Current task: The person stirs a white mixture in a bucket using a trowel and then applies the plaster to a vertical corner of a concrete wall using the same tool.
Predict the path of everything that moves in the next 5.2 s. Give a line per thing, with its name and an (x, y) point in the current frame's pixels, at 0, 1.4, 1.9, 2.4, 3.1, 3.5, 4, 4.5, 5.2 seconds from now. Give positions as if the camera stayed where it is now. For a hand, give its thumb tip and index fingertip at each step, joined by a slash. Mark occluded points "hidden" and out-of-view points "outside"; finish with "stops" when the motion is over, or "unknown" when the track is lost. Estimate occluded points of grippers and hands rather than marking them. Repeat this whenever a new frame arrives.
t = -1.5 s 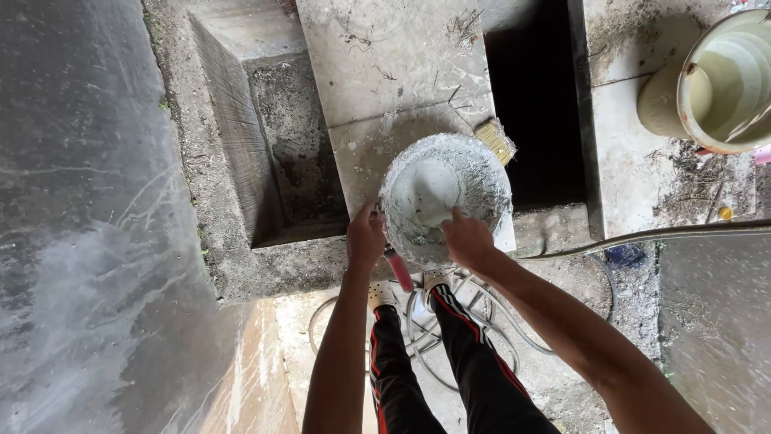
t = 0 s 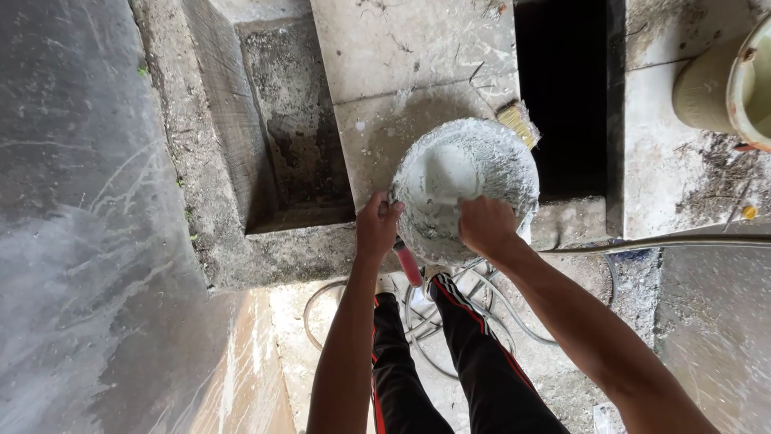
small metal trowel: (455, 205) (465, 225) (483, 224) (493, 202) (493, 222) (479, 239) (460, 242) (454, 240) (452, 238)
right hand: (468, 219)/(465, 207) (479, 234)/(478, 229) (496, 226)/(493, 225) (507, 222)/(499, 222) (510, 228)/(498, 223) (491, 244)/(486, 236) (480, 251)/(481, 244) (478, 263)/(471, 247) (468, 258)/(466, 242)

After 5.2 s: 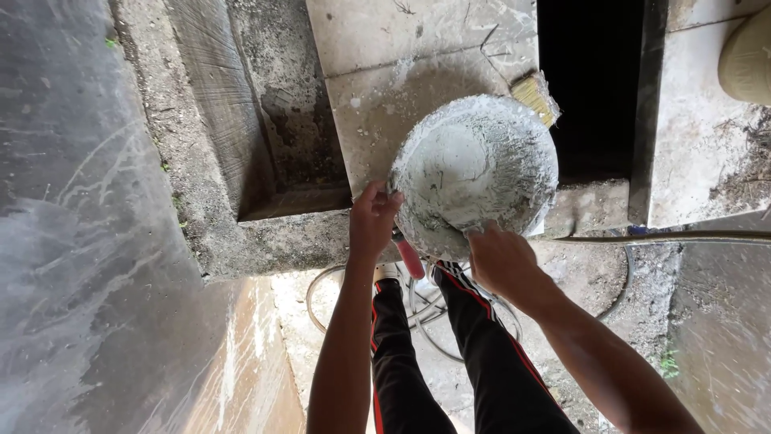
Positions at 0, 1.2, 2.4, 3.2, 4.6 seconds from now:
small metal trowel: (459, 231) (448, 230) (448, 243) (435, 228) (446, 232)
right hand: (475, 254)/(474, 236) (449, 252)/(455, 235) (453, 258)/(459, 244) (437, 244)/(442, 233) (457, 247)/(463, 230)

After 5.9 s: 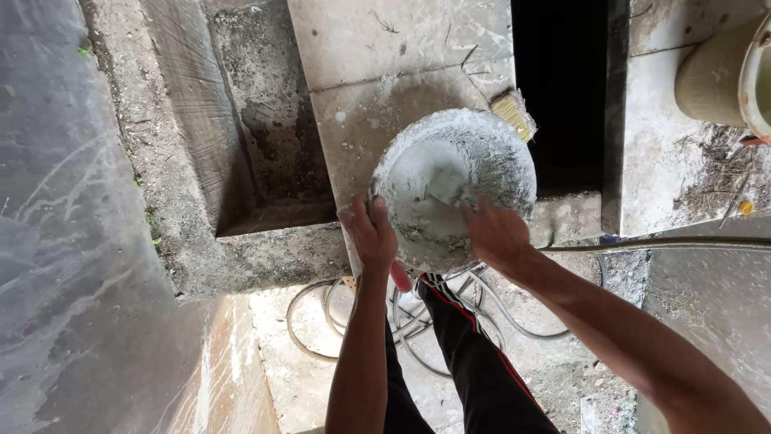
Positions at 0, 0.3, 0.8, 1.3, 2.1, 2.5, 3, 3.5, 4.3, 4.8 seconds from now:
plaster-coated mixing bucket: (454, 189) (458, 196) (454, 196) (452, 197) (452, 194) (455, 190) (453, 196) (454, 200) (455, 204) (453, 206)
small metal trowel: (458, 197) (437, 186) (426, 199) (442, 185) (424, 217) (424, 204) (430, 227) (430, 228) (424, 188) (429, 180)
right hand: (475, 227)/(461, 195) (461, 207)/(438, 188) (455, 221)/(435, 201) (453, 216)/(444, 197) (433, 251)/(429, 219) (437, 236)/(431, 207) (437, 243)/(437, 222) (440, 246)/(441, 233) (435, 216)/(429, 197) (446, 217)/(432, 193)

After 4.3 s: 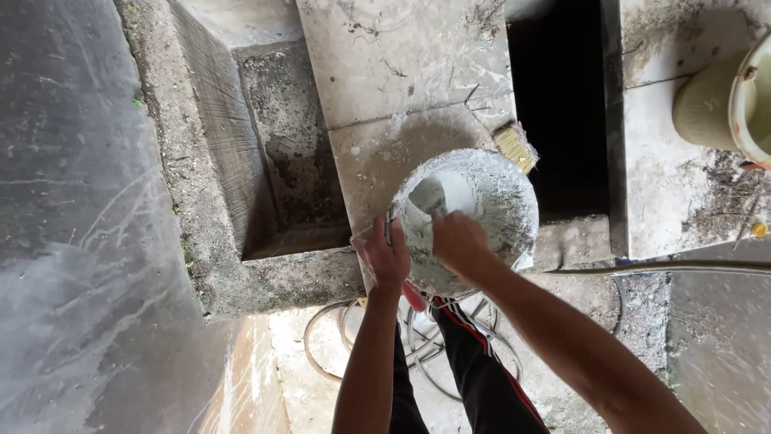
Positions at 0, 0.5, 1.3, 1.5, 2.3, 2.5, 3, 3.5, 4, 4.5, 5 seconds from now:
small metal trowel: (434, 205) (438, 198) (438, 240) (441, 197) (444, 241) (440, 201) (444, 191) (438, 218) (444, 199) (449, 198) (466, 219)
left hand: (395, 219)/(391, 216) (393, 219)/(391, 215) (395, 218)/(391, 216) (394, 219)/(391, 217) (392, 220)/(386, 211) (394, 218)/(388, 207) (394, 218)/(390, 212) (394, 216)/(393, 213) (398, 213)/(395, 211) (401, 212)/(397, 211) (389, 203)/(383, 206)
right hand: (443, 232)/(438, 214) (454, 233)/(441, 210) (451, 265)/(441, 239) (454, 235)/(446, 212) (451, 258)/(449, 231) (454, 239)/(448, 218) (459, 225)/(451, 202) (461, 244)/(447, 222) (478, 211)/(451, 198) (464, 217)/(457, 201) (478, 253)/(474, 222)

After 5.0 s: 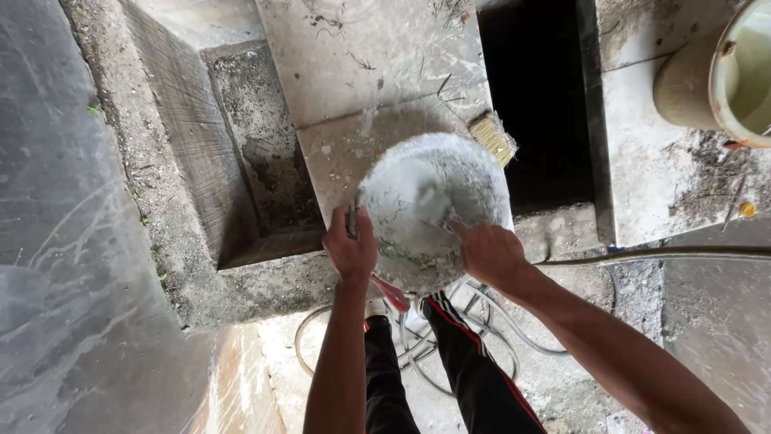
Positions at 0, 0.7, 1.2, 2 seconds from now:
plaster-coated mixing bucket: (434, 212) (419, 202) stops
small metal trowel: (443, 216) (424, 223) (426, 204) (436, 200)
right hand: (458, 249)/(451, 218) (448, 245)/(450, 231) (438, 233)/(438, 215) (456, 228)/(445, 212)

